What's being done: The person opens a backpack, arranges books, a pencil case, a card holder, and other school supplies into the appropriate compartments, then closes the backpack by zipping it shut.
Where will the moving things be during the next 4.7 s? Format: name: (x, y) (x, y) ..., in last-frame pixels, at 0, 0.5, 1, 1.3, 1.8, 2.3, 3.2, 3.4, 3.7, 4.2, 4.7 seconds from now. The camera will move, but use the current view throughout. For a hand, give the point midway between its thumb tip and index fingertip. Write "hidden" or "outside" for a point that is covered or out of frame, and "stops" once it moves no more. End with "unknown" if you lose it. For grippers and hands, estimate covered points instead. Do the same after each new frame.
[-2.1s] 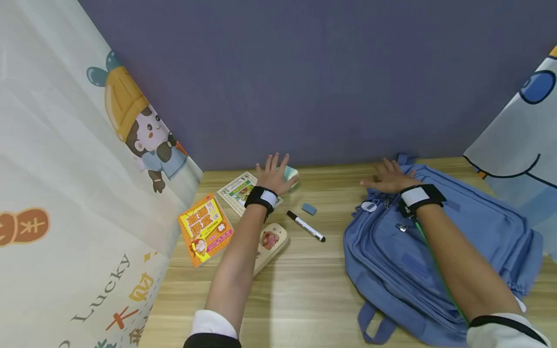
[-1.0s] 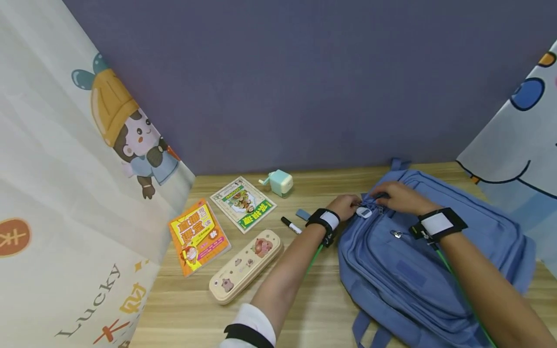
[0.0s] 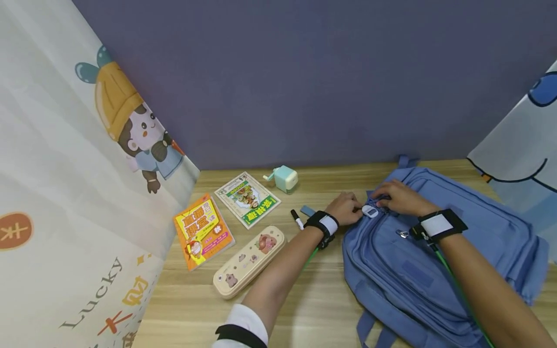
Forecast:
blue backpack: (441, 257) (441, 257) (442, 256) (442, 255) (440, 253) (440, 249) (438, 247) (439, 247) (438, 247) (426, 237) (418, 232)
left hand: (368, 211) (359, 219) (349, 231) (348, 231) (341, 235) (340, 242) (358, 259) (362, 264) (368, 273) (379, 284) (372, 281)
right hand: (378, 202) (378, 202) (376, 200) (362, 224) (364, 215) (363, 208) (362, 204) (362, 203) (361, 203) (352, 200) (351, 200)

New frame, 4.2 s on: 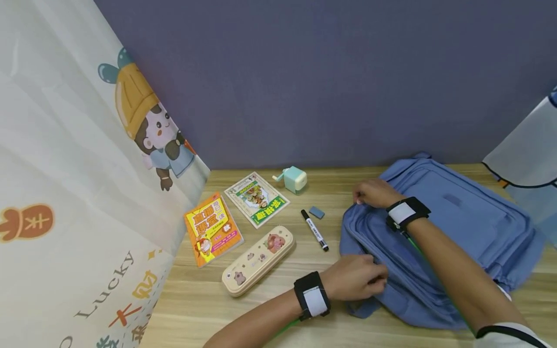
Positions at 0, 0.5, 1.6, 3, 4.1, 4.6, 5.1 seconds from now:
blue backpack: (437, 241) (428, 235) stops
left hand: (388, 287) (381, 283) (373, 258) (378, 255) (374, 260) (383, 252) (391, 235)
right hand: (361, 202) (360, 202) (389, 285) (483, 330) (519, 285) (456, 261) (422, 256)

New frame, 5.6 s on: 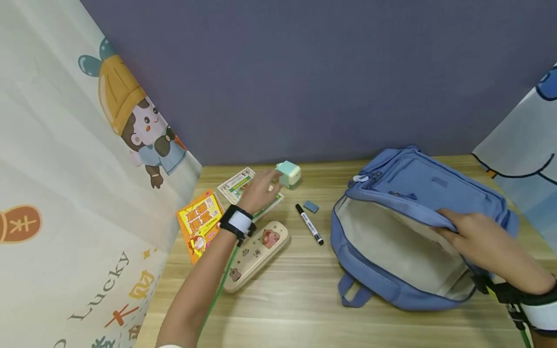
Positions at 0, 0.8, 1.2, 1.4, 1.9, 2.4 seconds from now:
orange book: (203, 224) (208, 227) (208, 226) (207, 227) (210, 218) (235, 193)
left hand: (283, 180) (196, 209) (194, 218) (190, 214) (193, 196) (217, 164)

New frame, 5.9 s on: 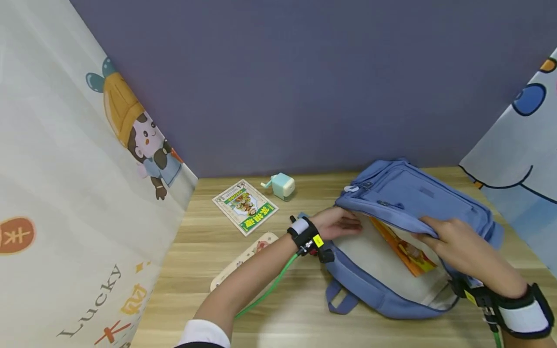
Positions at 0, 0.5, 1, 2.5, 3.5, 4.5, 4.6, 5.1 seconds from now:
green and white book: (245, 207) (245, 207) (247, 205) (242, 205) (313, 243) (391, 243) (390, 241) (388, 233)
left hand: (359, 218) (278, 185) (235, 184) (231, 194) (302, 211) (374, 217) (379, 219) (386, 211)

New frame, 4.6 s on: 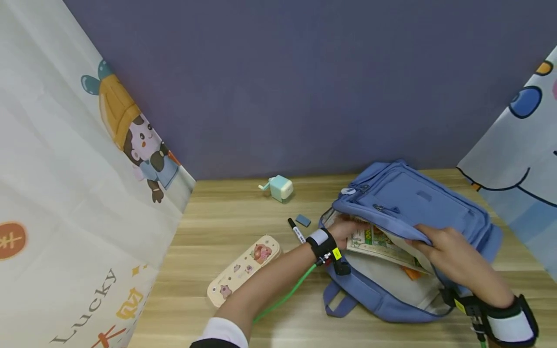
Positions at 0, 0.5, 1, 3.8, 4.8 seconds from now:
left hand: (375, 223) (383, 215) (385, 218) (455, 305) (463, 323)
right hand: (413, 241) (412, 241) (413, 244) (459, 323) unknown

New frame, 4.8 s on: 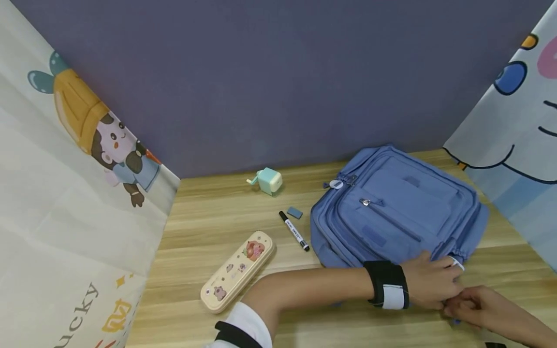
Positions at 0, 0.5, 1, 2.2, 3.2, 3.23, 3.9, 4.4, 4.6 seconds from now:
left hand: (457, 304) (456, 308) (456, 313) (384, 301) (369, 286) (367, 286) (334, 260) (329, 252) (321, 239)

